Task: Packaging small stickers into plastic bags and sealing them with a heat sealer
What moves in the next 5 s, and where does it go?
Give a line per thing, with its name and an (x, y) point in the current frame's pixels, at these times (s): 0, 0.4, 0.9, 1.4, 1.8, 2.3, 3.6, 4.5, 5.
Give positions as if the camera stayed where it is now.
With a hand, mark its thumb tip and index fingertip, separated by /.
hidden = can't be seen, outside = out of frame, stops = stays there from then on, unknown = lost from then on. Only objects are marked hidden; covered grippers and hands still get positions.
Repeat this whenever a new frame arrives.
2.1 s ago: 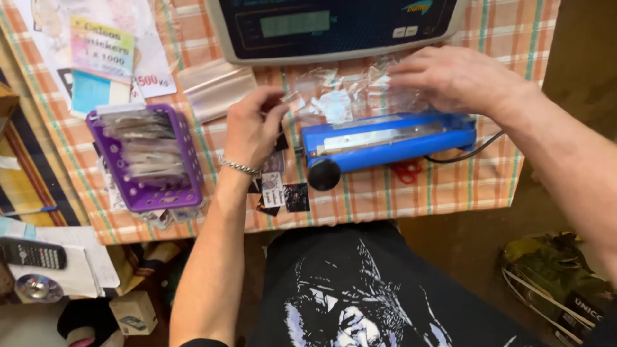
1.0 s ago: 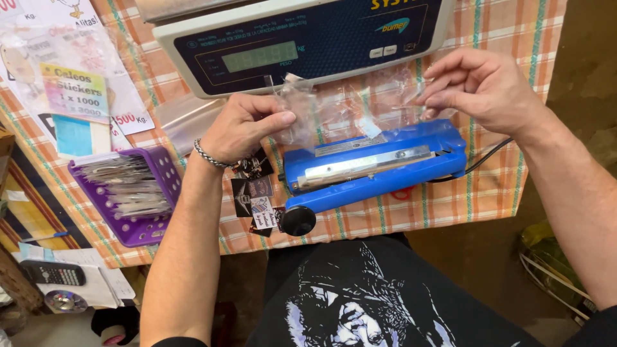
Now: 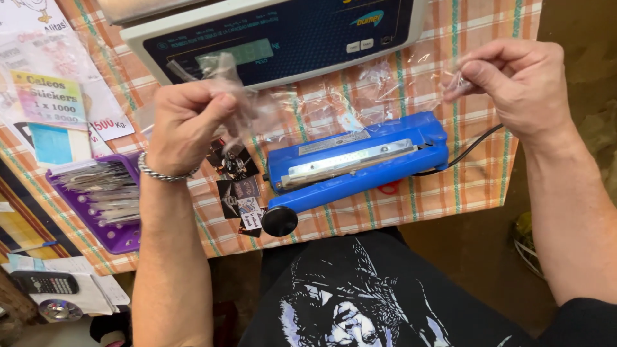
small clear plastic bag: (234, 98) (284, 101) (267, 128) (267, 128) (267, 128) (281, 124) (306, 98) (272, 74) (187, 157)
clear plastic scrap: (447, 82) (438, 94) (424, 94) (397, 106) (464, 73) (428, 87) (335, 94) (342, 94) (311, 89)
left hand: (235, 97)/(250, 109) (293, 116)/(277, 122) (232, 125)/(226, 116) (205, 136)/(205, 138) (214, 139)/(194, 124) (278, 138)/(272, 125) (283, 105)/(281, 108) (254, 64)/(261, 66) (157, 141)/(144, 125)
right hand: (459, 65)/(457, 65) (444, 90)/(454, 95) (430, 91)/(435, 82) (404, 94)/(401, 94) (455, 67)/(459, 49) (439, 83)/(432, 77) (333, 108)/(324, 86) (350, 113)/(354, 111) (317, 104)/(310, 50)

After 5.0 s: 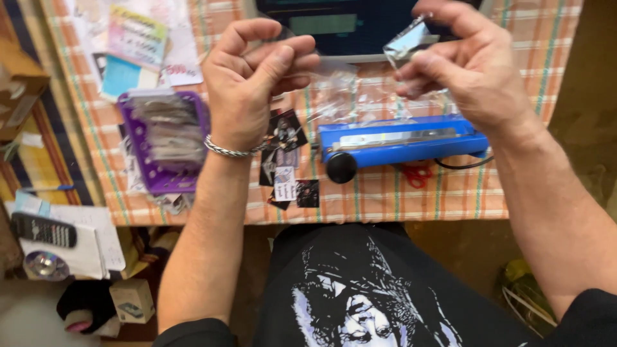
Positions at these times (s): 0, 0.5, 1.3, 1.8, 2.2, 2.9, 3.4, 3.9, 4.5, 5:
black rectangular sticker: (268, 168) (268, 168) (268, 168) (268, 168) (271, 162) (263, 270) (262, 271) (260, 265) (297, 229) (305, 229)
small clear plastic bag: (313, 64) (266, 209) (292, 211) (321, 220) (307, 227) (305, 242) (288, 260) (283, 254) (298, 241) (308, 234)
clear plastic scrap: (409, 43) (358, 211) hidden hidden hidden hidden hidden hidden hidden hidden
left hand: (289, 47)/(277, 35) (247, 199)/(251, 194) (275, 195)/(275, 193) (274, 170)/(266, 168) (279, 160)/(264, 152) (251, 260)/(241, 250) (250, 256)/(247, 247) (244, 250)/(236, 239) (267, 232)/(269, 223) (298, 243)/(297, 230)
right hand: (413, 55)/(417, 10) (371, 234)/(363, 238) (314, 202)/(309, 199) (338, 212)/(335, 209) (330, 217)/(327, 218) (325, 233)/(324, 229) (320, 231)/(322, 230) (320, 227)/(321, 227) (323, 221)/(319, 219) (332, 203)/(321, 195)

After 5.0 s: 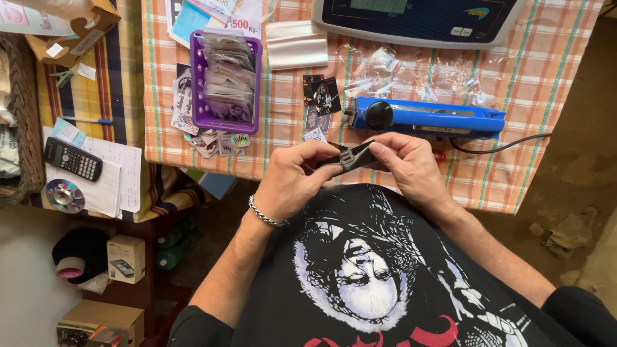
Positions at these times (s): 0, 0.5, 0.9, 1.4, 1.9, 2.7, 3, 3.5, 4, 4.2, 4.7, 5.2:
black rectangular sticker: (347, 157) (354, 159) (359, 172) (354, 182) (353, 184) (368, 187) (358, 183) (360, 180) (364, 172) (368, 165) (379, 181) (387, 183)
small clear plastic bag: (351, 159) (356, 162) (359, 173) (354, 184) (353, 186) (365, 188) (358, 182) (358, 177) (361, 168) (366, 159) (377, 174) (385, 175)
left hand: (339, 168)/(340, 156) (340, 157)/(343, 151) (351, 179)/(355, 168) (344, 174)/(351, 171) (342, 171)/(348, 168) (335, 190)/(336, 178) (343, 183)/(343, 184) (342, 166)/(343, 162) (344, 148)/(344, 145) (353, 148)/(349, 138) (374, 186)/(375, 187) (379, 189)/(380, 190)
right hand: (370, 143)/(360, 138) (367, 172)/(365, 133) (367, 175)/(369, 131) (373, 179)/(365, 174) (384, 192)/(373, 162) (398, 194)/(396, 182) (388, 197)/(376, 167) (396, 151)/(372, 142) (377, 171)/(372, 157) (374, 166)/(373, 152) (388, 176)/(379, 167) (394, 172)/(389, 168)

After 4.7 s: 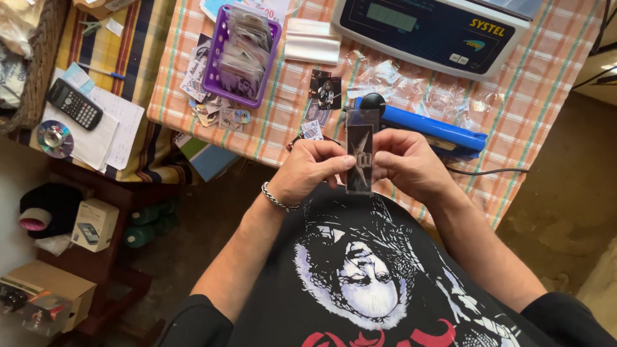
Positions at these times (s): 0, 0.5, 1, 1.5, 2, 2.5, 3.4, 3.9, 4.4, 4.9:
black rectangular sticker: (361, 157) (367, 161) (371, 160) (372, 179) (369, 192) (336, 210) (315, 231) (342, 219) (346, 241) (315, 257)
small clear plastic bag: (361, 152) (367, 155) (372, 155) (373, 175) (372, 190) (339, 208) (319, 229) (345, 213) (344, 239) (314, 253)
left hand: (355, 160)/(356, 163) (359, 164)/(360, 167) (366, 167)/(365, 169) (365, 179)/(366, 182) (359, 205)/(356, 183) (321, 217)/(321, 203) (310, 236)/(314, 220) (342, 221)/(346, 217) (350, 247)/(350, 245) (324, 275)/(330, 271)
right hand: (370, 157)/(364, 149) (377, 155)/(372, 152) (380, 159)/(377, 152) (384, 160)/(381, 155) (395, 178)/(400, 166) (356, 207)/(358, 201) (334, 234)/(337, 223) (354, 225)/(348, 198) (358, 237)/(358, 232) (324, 258)/(338, 257)

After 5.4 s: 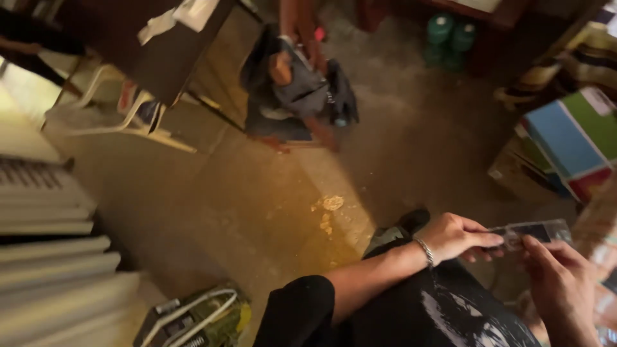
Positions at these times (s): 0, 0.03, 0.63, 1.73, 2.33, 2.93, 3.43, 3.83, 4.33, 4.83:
black rectangular sticker: (521, 236) (522, 237) (546, 242) outside outside outside outside outside outside outside
small clear plastic bag: (529, 235) (530, 235) (553, 240) outside outside outside outside outside outside outside
left hand: (504, 240)/(504, 244) (503, 239)/(504, 243) (525, 245)/(525, 251) outside/(616, 340) outside outside outside outside outside outside
right hand: (529, 242)/(529, 252) (529, 242)/(529, 251) (571, 258)/(570, 256) outside outside outside outside outside outside outside

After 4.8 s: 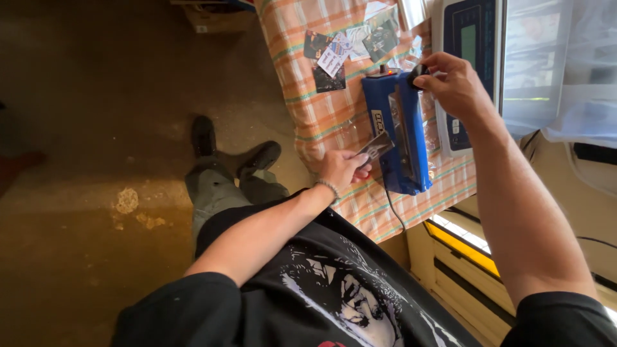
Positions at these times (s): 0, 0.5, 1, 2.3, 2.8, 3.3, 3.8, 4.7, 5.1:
black rectangular sticker: (374, 150) (301, 150) (292, 157) (299, 151) (323, 137) (313, 154) (312, 163) (319, 145) (317, 145)
small clear plastic bag: (374, 150) (301, 150) (292, 157) (299, 151) (323, 137) (313, 154) (312, 163) (319, 145) (317, 145)
left hand: (366, 157)/(367, 160) (293, 159)/(297, 164) (283, 165)/(289, 172) (292, 159)/(294, 164) (315, 146)/(313, 151) (308, 156)/(307, 151) (308, 167)/(303, 168) (260, 104)/(265, 109) (295, 155)/(296, 153)
right hand: (416, 79)/(418, 75) (449, 87)/(445, 87) (426, 103)/(418, 107) (441, 139)/(449, 122) (322, 152)/(320, 148) (320, 161)/(318, 162) (316, 171)/(317, 177) (323, 153)/(323, 158) (319, 151)/(317, 156)

